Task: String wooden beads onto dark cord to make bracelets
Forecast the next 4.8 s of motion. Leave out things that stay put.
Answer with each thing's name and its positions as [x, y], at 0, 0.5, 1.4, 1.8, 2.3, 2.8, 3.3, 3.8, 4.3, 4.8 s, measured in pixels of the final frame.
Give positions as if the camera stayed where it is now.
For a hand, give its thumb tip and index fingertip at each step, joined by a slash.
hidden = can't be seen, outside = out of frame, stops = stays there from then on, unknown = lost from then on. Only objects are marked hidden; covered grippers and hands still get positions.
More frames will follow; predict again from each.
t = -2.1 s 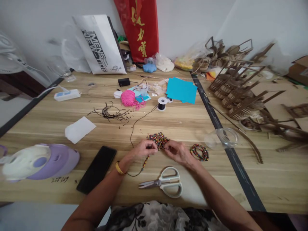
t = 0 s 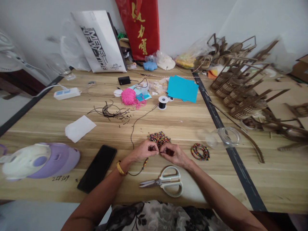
right hand: [161, 154]/[161, 154] [161, 154]/[161, 154] [160, 154]/[161, 154] [160, 153]/[161, 154] [161, 153]/[161, 154] [164, 152]/[162, 152] [162, 153]/[161, 154] [168, 146]/[167, 146] [176, 144]/[175, 144] [174, 145]/[171, 144]

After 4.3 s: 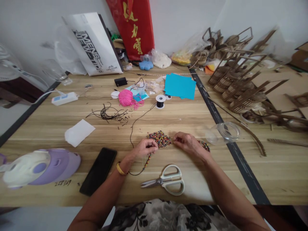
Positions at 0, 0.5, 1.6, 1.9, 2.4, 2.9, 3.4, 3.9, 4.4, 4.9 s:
small wooden bead: hidden [170, 142] [159, 148] stops
right hand: [175, 142]/[175, 142] [173, 143]/[171, 143] [161, 152]/[160, 154] [161, 151]/[159, 153] stops

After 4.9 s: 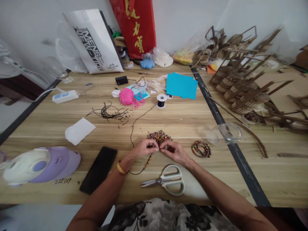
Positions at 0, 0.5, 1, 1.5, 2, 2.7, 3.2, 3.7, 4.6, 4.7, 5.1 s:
right hand: [161, 150]/[161, 150] [161, 151]/[160, 151] [161, 152]/[160, 152] [160, 152]/[160, 152] [160, 152]/[161, 152] [163, 151]/[163, 152] [165, 146]/[164, 147] [168, 146]/[165, 147] [165, 148]/[163, 149] stops

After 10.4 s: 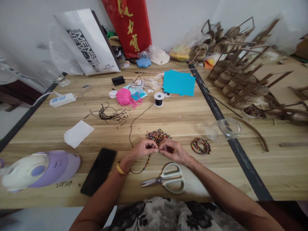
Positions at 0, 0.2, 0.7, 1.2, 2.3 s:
left hand: [160, 152]/[157, 152] [159, 152]/[157, 152] [160, 152]/[157, 152] [158, 150]/[158, 147] [151, 149]/[157, 152]
right hand: [160, 151]/[160, 152] [160, 151]/[160, 152] [161, 151]/[160, 152] [161, 149]/[161, 151] [163, 145]/[164, 148]

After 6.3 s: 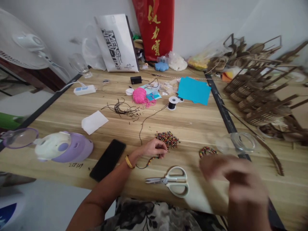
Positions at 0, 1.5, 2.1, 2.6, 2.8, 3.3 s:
small wooden bead: hidden [178, 142] [175, 143] [169, 149] stops

